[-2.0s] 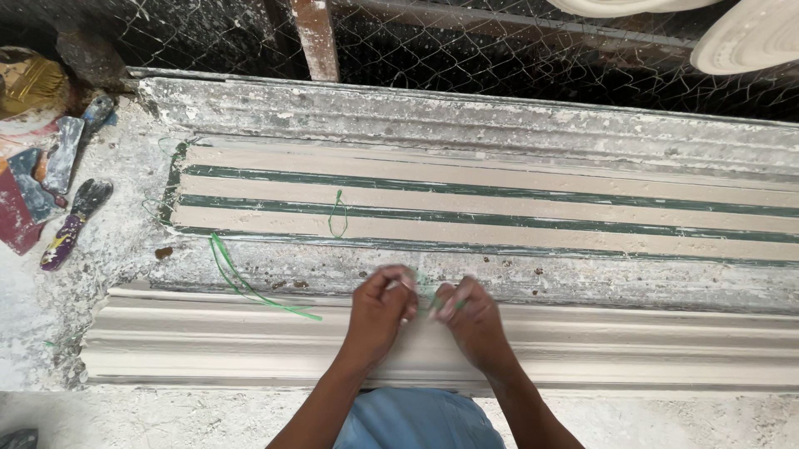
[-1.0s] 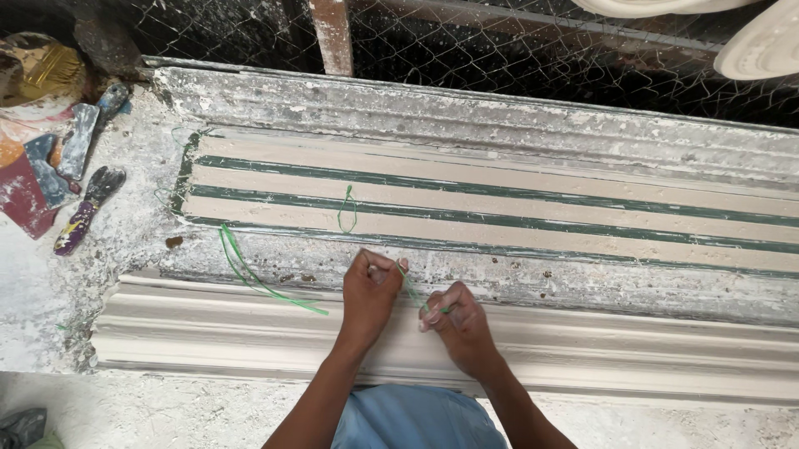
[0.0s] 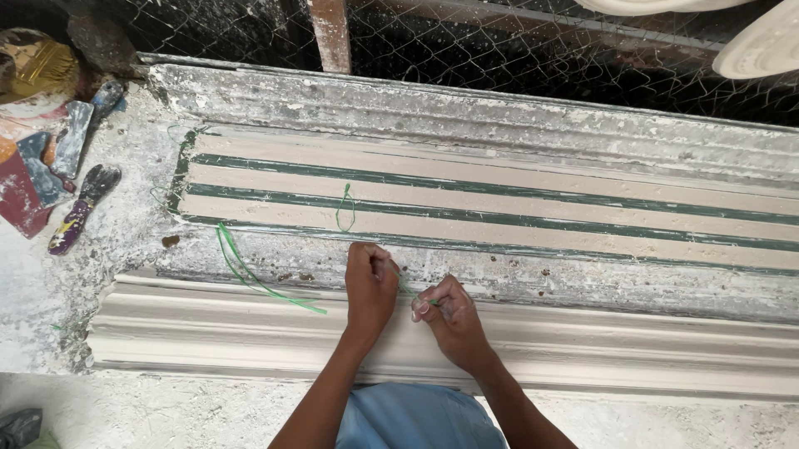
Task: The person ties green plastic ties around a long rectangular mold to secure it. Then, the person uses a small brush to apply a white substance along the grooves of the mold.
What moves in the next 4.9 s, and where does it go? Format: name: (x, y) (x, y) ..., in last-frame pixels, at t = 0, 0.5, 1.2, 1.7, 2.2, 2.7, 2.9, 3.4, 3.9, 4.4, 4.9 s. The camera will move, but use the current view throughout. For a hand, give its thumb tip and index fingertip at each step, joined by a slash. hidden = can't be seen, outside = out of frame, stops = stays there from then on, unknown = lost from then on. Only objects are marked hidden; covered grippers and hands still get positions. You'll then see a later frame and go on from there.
green plastic tie: (409, 294) (398, 266) (336, 204) stops
green plastic tie: (246, 274) (246, 274) (246, 274) (227, 285) (354, 345) (343, 304) (334, 341) (320, 334) (296, 313) (315, 285) (331, 279)
left hand: (392, 258)/(386, 258) (382, 252)/(390, 262) (290, 280)/(296, 265) (294, 307)/(296, 296) (377, 349)/(381, 342) (363, 319)/(372, 310) (363, 311)/(368, 310) (371, 301)/(371, 304) (327, 321)/(342, 304) (324, 288)/(331, 290) (344, 312)/(343, 307)
right hand: (425, 304)/(435, 304) (456, 271)/(452, 260) (463, 285)/(454, 276) (438, 289)/(429, 283) (388, 305)/(359, 316) (417, 281)/(403, 289) (421, 277)/(414, 283) (388, 283)/(373, 281) (363, 312)/(361, 312) (362, 305)/(356, 288) (372, 288)/(362, 284)

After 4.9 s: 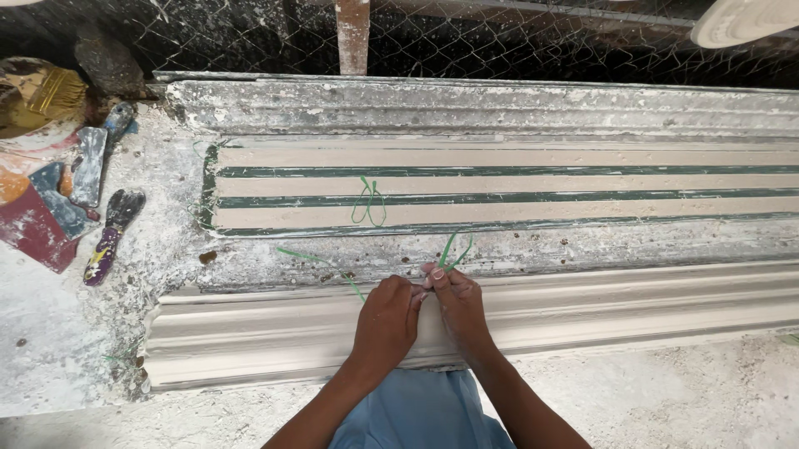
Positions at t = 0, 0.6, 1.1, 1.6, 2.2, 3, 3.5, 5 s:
green plastic tie: (449, 258) (426, 289) (422, 300) (428, 296) (439, 289) (571, 330) (704, 441) (520, 348)
left hand: (422, 296)/(420, 292) (439, 335)/(442, 332) (428, 314)/(434, 307) (423, 282)/(429, 291) (440, 293)/(444, 285) (561, 329)/(567, 333) (687, 441)/(679, 446) (507, 338)/(505, 348)
right hand: (434, 272)/(420, 271) (435, 325)/(436, 331) (431, 304)/(428, 304) (433, 290)/(437, 282) (446, 287)/(453, 283) (560, 334)/(566, 327) outside/(701, 447) (515, 356)/(511, 351)

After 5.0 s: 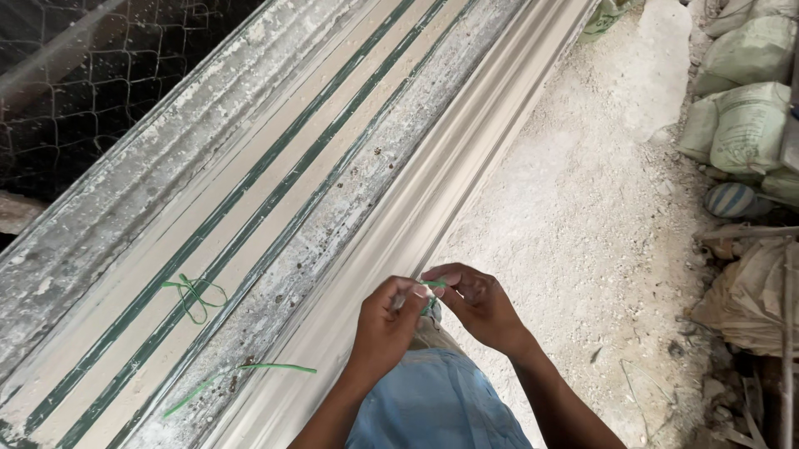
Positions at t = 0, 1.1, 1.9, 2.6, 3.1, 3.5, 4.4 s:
green plastic tie: (431, 291) (415, 329) (412, 337) (390, 323) (405, 326) (391, 320) (380, 331)
left hand: (417, 290)/(425, 296) (414, 366)/(423, 362) (413, 382)/(416, 383) (351, 332)/(366, 333) (404, 357)/(403, 361) (355, 332)/(369, 326) (358, 328)/(352, 316)
right hand: (436, 293)/(431, 289) (434, 303)/(430, 305) (422, 306)/(426, 309) (424, 313)/(425, 316) (427, 314)/(432, 314) (421, 321)/(426, 325) (408, 332)/(413, 328)

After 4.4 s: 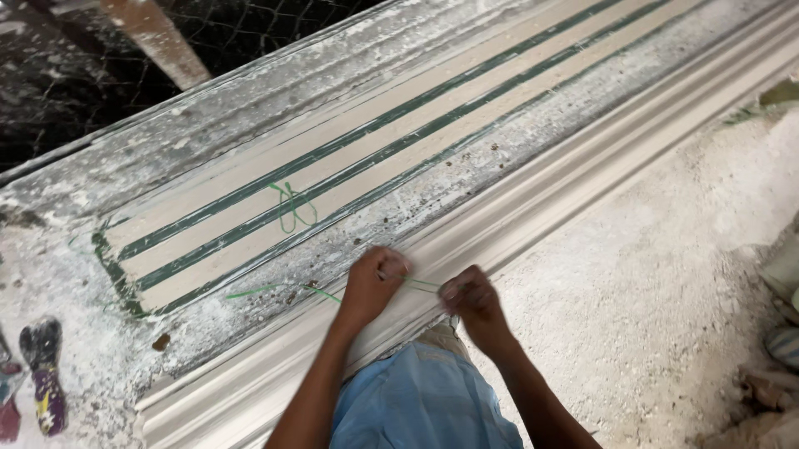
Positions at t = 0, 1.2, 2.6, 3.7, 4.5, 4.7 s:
green plastic tie: (422, 284) (261, 204) stops
green plastic tie: (297, 286) (331, 291) (441, 268) (441, 262) (440, 244) (422, 263)
left hand: (404, 272)/(403, 260) (335, 295)/(333, 284) (429, 291)/(434, 297) (394, 264)/(399, 264) (432, 296)/(428, 284) (435, 318)/(439, 309)
right hand: (450, 294)/(456, 292) (418, 291)/(401, 305) (450, 258)/(430, 257) (451, 271)/(439, 260) (435, 267)/(418, 267) (434, 296)/(423, 300)

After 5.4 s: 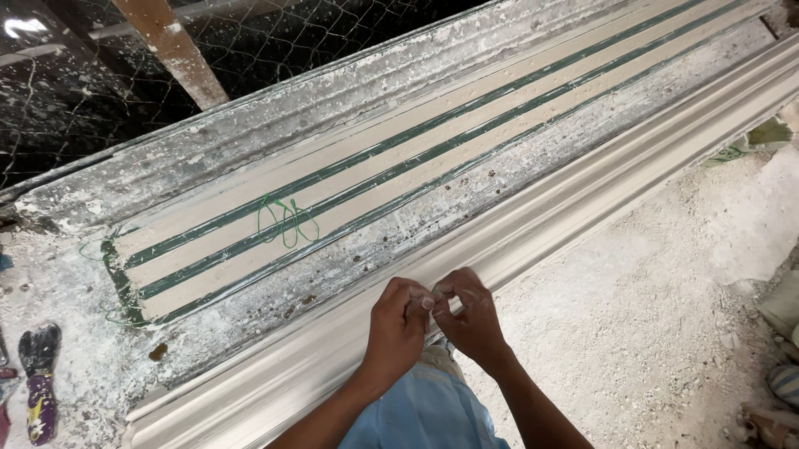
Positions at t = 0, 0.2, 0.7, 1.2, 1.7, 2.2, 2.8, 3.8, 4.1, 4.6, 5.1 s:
green plastic tie: (433, 306) (430, 297) (434, 285) (429, 277) (434, 276) (403, 287) (401, 282) (395, 285) (402, 281) (375, 295) (414, 291)
left hand: (426, 297)/(431, 302) (424, 279)/(432, 289) (426, 281)/(430, 283) (435, 288)/(436, 283) (427, 281)/(431, 282) (403, 284)/(401, 285) (399, 302)/(393, 292) (390, 307)/(394, 292) (403, 313)/(409, 309) (341, 288)/(345, 275) (438, 337)/(439, 329)
right hand: (430, 293)/(437, 294) (438, 286)/(440, 283) (440, 287)/(448, 283) (433, 270)/(429, 267) (440, 278)/(436, 269) (407, 282)/(408, 278) (417, 267)/(411, 255) (411, 281)/(411, 288) (418, 254)/(422, 262) (414, 302)/(417, 298) (410, 267)/(411, 263)

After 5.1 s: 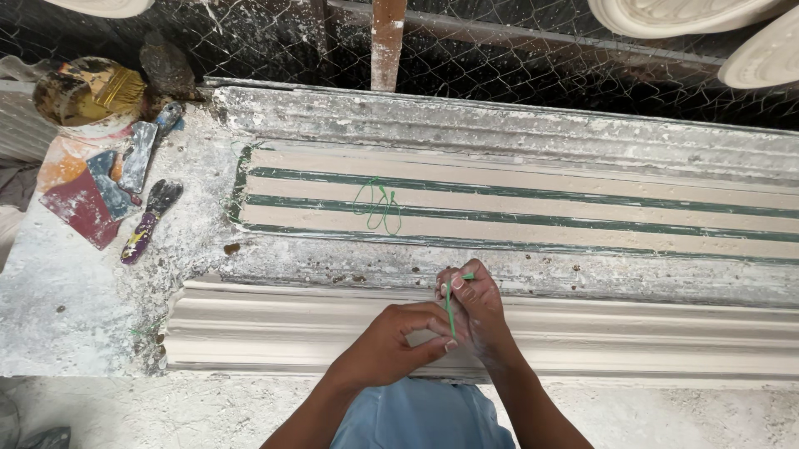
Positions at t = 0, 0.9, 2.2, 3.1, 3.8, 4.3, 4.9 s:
green plastic tie: (392, 216) (392, 216) (392, 216) (390, 221) (411, 267) (413, 281) hidden
green plastic tie: (376, 211) (376, 211) (376, 211) (384, 209) (411, 268) (413, 281) hidden
green plastic tie: (365, 197) (365, 197) (365, 197) (381, 207) (412, 268) (413, 282) hidden
green plastic tie: (449, 303) (432, 295) (353, 199) (377, 208) (412, 268) (414, 282) hidden
left hand: (447, 350)/(451, 345) (427, 324)/(421, 327) (348, 217)/(338, 206) (379, 233)/(379, 225) (404, 263)/(400, 255) (407, 275)/(407, 269) (464, 285)/(464, 275)
right hand: (457, 284)/(460, 281) (447, 277)/(450, 277) (394, 343)/(385, 322) (406, 333)/(399, 319) (410, 263)/(405, 233) (429, 282)/(425, 270) (530, 274)/(531, 270)

